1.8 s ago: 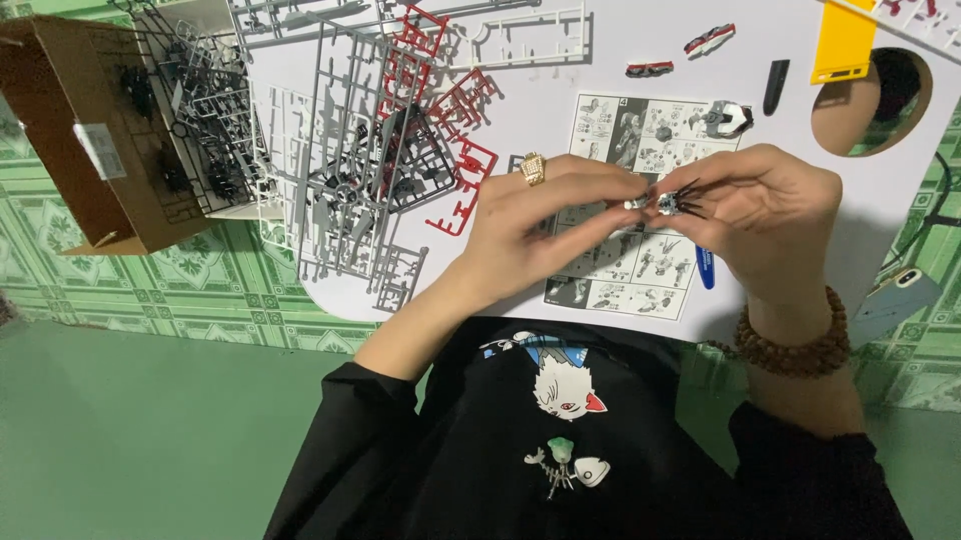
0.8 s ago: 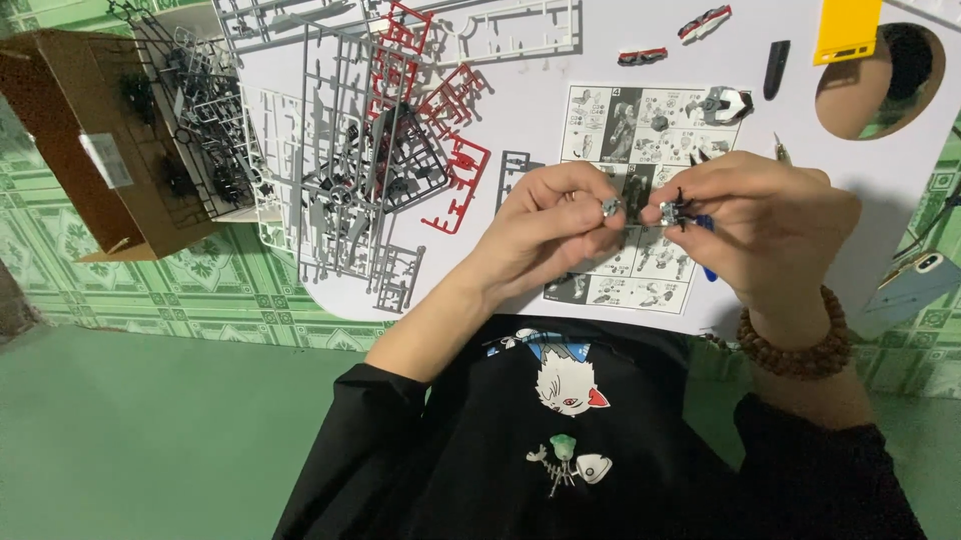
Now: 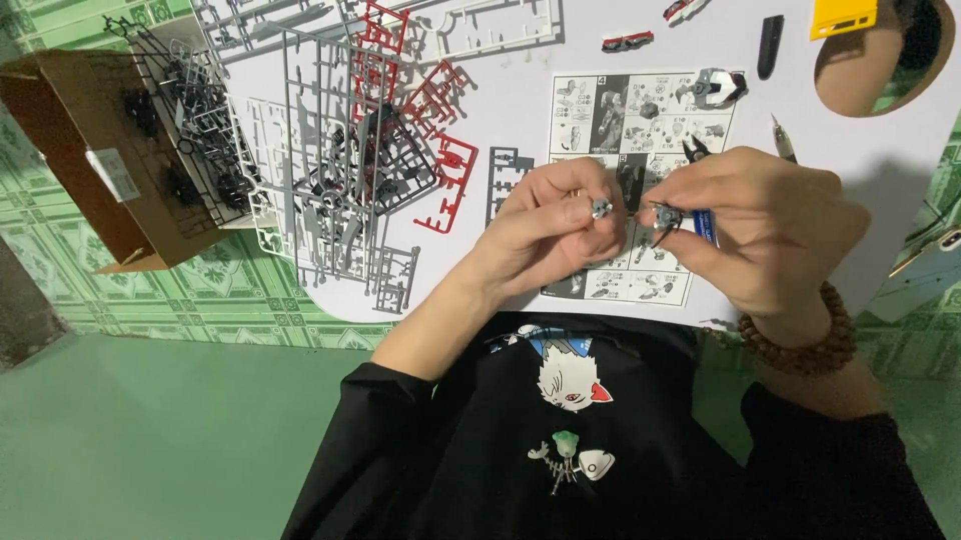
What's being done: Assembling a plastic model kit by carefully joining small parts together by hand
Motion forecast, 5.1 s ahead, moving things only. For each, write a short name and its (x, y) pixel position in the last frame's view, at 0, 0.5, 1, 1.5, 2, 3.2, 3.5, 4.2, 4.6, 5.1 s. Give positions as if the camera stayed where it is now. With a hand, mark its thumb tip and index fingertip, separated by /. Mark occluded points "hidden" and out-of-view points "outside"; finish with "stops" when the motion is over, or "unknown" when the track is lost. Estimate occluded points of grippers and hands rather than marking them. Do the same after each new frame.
grey and white model head piece: (665, 218) (659, 221) (654, 221) (645, 218) (645, 217) (640, 229) (646, 227) (649, 178) (643, 180) (640, 186)
black V-shaped antenna piece: (662, 229) (654, 232) (652, 230) (642, 229) (638, 230) (630, 239) (637, 239) (646, 164) (639, 168) (636, 176)
small grey model part: (601, 208) (644, 223) (642, 220) (637, 216) (637, 216) hidden hidden hidden hidden hidden
left hand: (591, 213)/(602, 209) (630, 226)/(637, 213) (629, 228)/(632, 214) (622, 226)/(629, 206) (612, 226)/(623, 207) (608, 235)/(623, 218) (617, 231)/(630, 216) (612, 204)/(623, 179) (610, 214)/(625, 181) (608, 231)/(617, 192)
right hand: (643, 223)/(673, 204) (640, 228)/(673, 204) (633, 229)/(667, 208) (645, 204)/(659, 204) (652, 208)/(665, 201) (658, 207)/(654, 204) (673, 220)/(671, 202) (657, 186)/(653, 166) (651, 194)/(643, 176) (639, 205)/(635, 188)

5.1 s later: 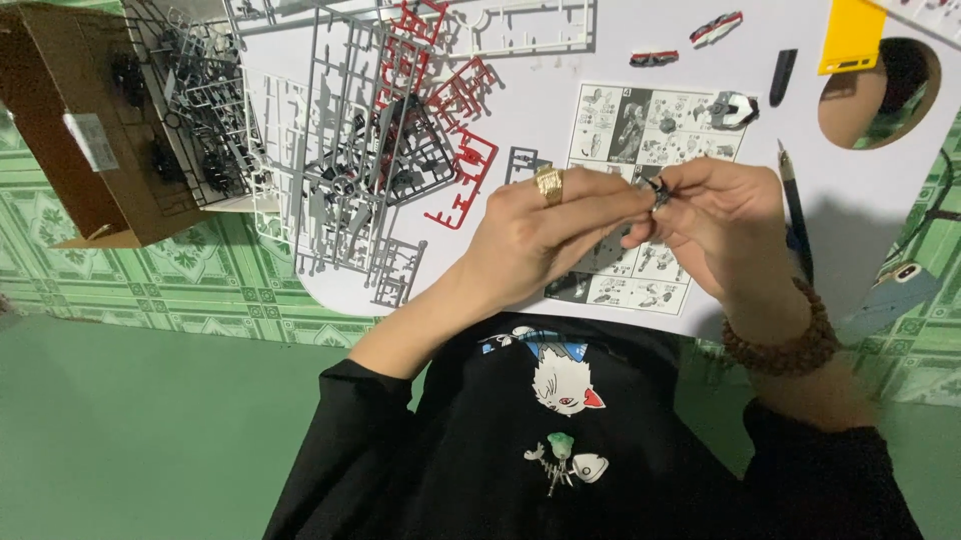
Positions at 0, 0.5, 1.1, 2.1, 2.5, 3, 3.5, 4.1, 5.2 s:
grey and white model head piece: (659, 193) (633, 232) (629, 251) (782, 218) (785, 227) (750, 277) (685, 285) (678, 285) (687, 278)
black V-shaped antenna piece: (656, 185) (628, 225) (623, 243) (773, 218) (769, 230) (740, 282) (679, 292) (671, 292) (680, 281)
small white model part: hidden hidden hidden hidden hidden (675, 239) (667, 277) (660, 282) (665, 266)
left hand: (629, 234)/(643, 196) (606, 252)/(627, 244) (604, 267)/(625, 262) (610, 201)/(608, 172) (670, 221)/(684, 200) (657, 254)/(663, 236) (648, 279)/(660, 270) (641, 287)/(647, 279) (598, 262)/(639, 254)
right hand: (652, 213)/(649, 197) (641, 245)/(631, 231) (633, 266)/(627, 250) (779, 207)/(790, 208) (779, 224)/(802, 225) (760, 267)/(766, 259) (697, 283)/(709, 264) (694, 279)/(694, 269) (690, 275)/(703, 260)

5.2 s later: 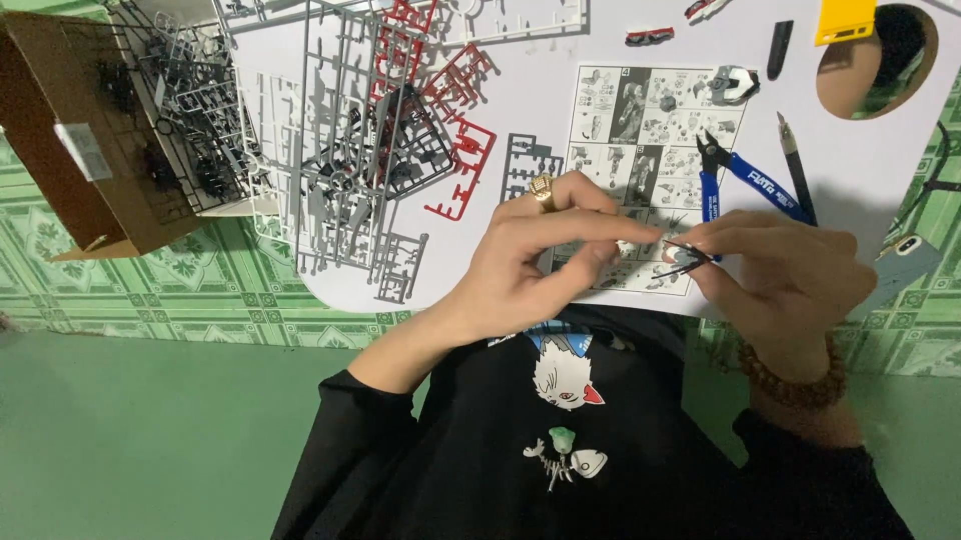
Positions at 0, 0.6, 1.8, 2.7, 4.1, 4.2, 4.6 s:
grey and white model head piece: (694, 258) (676, 266) (654, 239) (661, 252) (652, 254) (648, 256) (690, 242)
black V-shaped antenna piece: (686, 261) (667, 272) (645, 244) (651, 257) (645, 260) (642, 261) (681, 248)
small white model part: (671, 247) (630, 242) (643, 234) hidden hidden hidden hidden
left hand: (605, 245)/(646, 234) (619, 250)/(629, 220) (631, 238)/(629, 200) (569, 182)/(585, 170) (625, 268)/(635, 251) (617, 268)/(631, 249) (553, 213)/(560, 190)
right hand: (697, 255)/(709, 239) (687, 254)/(695, 243) (663, 232)/(666, 227) (668, 248)/(675, 237) (670, 252)/(677, 229) (667, 246)/(672, 235) (689, 238)/(699, 226)

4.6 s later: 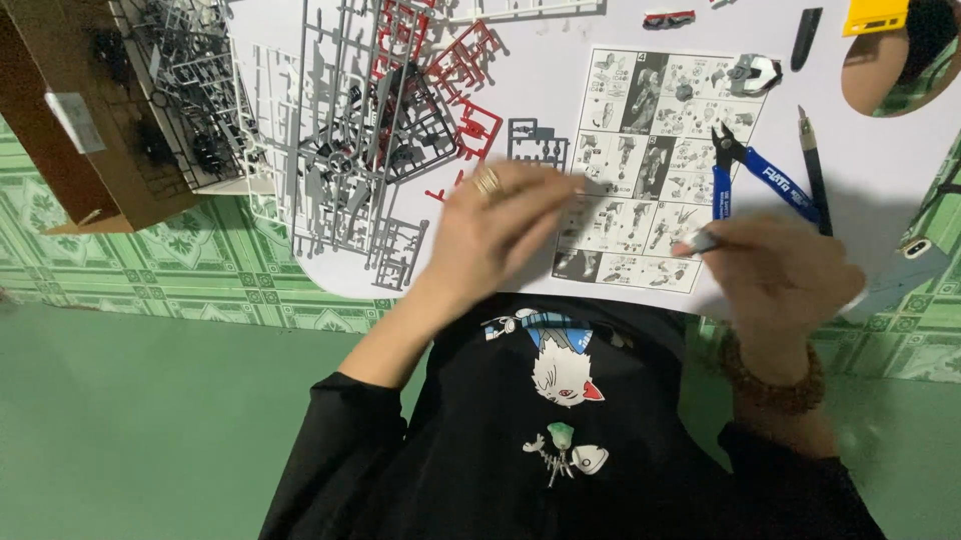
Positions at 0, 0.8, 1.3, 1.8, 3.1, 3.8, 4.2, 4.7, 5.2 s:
grey and white model head piece: (703, 241) (703, 235) (679, 239) (669, 244) (666, 260) (655, 256) (675, 210) (697, 209) (696, 234)
black V-shaped antenna piece: (692, 247) (693, 233) (674, 247) (661, 250) (658, 259) (646, 251) (669, 213) (693, 208) (687, 227)
small white model part: hidden hidden (654, 232) (662, 241) (663, 260) (652, 257) (673, 213) (696, 211) (694, 238)
left hand: (561, 206)/(570, 183) (571, 170)/(594, 167) (641, 242)/(655, 219) (658, 249)/(643, 210) (650, 263)/(656, 256) (640, 260)/(630, 261) (662, 210)/(658, 220) (690, 212)/(675, 222) (686, 238)/(673, 243)
right hand: (701, 238)/(712, 225) (717, 225)/(729, 221) (705, 233)/(715, 223) (685, 243)/(687, 236) (688, 247)/(688, 240) (679, 253)/(669, 243) (698, 204)/(692, 201) (702, 201)/(720, 190) (707, 224)/(714, 216)

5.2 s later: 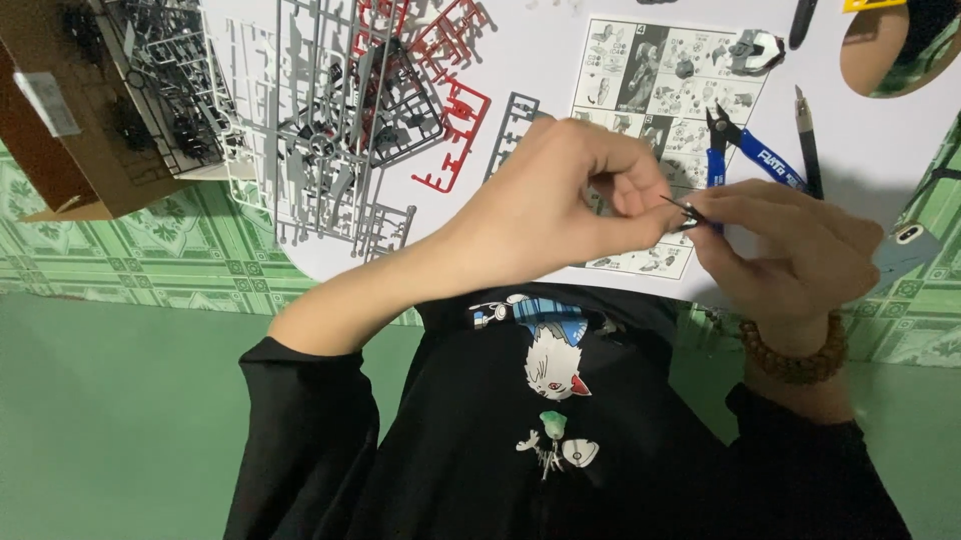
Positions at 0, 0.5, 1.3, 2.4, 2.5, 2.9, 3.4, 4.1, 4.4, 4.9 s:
grey and white model head piece: (689, 218) (681, 227) (694, 172) (663, 193) (662, 197) (652, 210) (633, 200) (612, 142) (613, 172) (650, 255)
black V-shaped antenna piece: (680, 210) (673, 222) (694, 159) (677, 181) (678, 184) (665, 202) (644, 184) (661, 118) (651, 129) (651, 129)
left hand: (679, 221)/(665, 227) (668, 229)/(659, 236) (643, 170)/(640, 124) (649, 206)/(657, 189) (647, 214)/(657, 188) (637, 223)/(647, 203) (625, 210)/(637, 195) (602, 146)/(610, 133) (600, 191)/(608, 155) (649, 260)/(652, 239)
right hand: (701, 208)/(708, 199) (696, 221)/(698, 207) (709, 166)/(704, 169) (716, 192)/(705, 189) (715, 195)/(710, 186) (672, 207)/(688, 194) (647, 195)/(650, 192) (662, 127)/(668, 126) (702, 149)/(680, 163) (662, 242)/(650, 224)

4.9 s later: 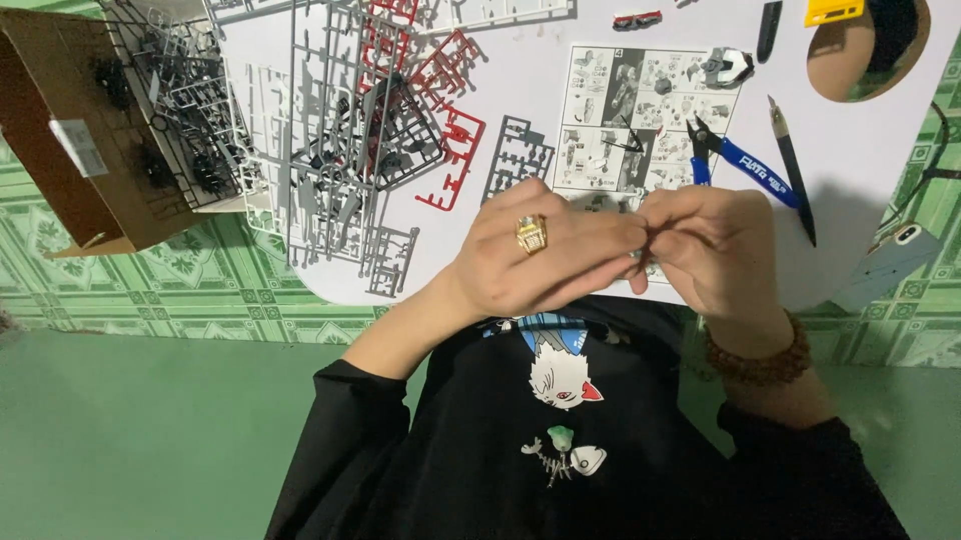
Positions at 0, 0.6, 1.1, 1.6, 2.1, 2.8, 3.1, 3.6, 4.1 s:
grey and white model head piece: (638, 255) (650, 242) (659, 245) (664, 261) (655, 273) (652, 278) (651, 280) (650, 293) (650, 265)
left hand: (637, 258)/(636, 238) (637, 248)/(640, 216) (648, 256)/(651, 225) (645, 273)/(651, 258) (641, 287)/(648, 267) (631, 283)/(642, 263) (632, 288)/(637, 269) (627, 301)/(634, 284) (625, 277)/(636, 257)
right hand: (650, 244)/(637, 227) (651, 241)/(621, 232) (655, 249)/(639, 225) (676, 246)/(655, 240) (670, 250)/(657, 249) (663, 271)/(671, 259) (651, 279)/(671, 262) (662, 304)/(672, 273) (654, 261)/(670, 241)

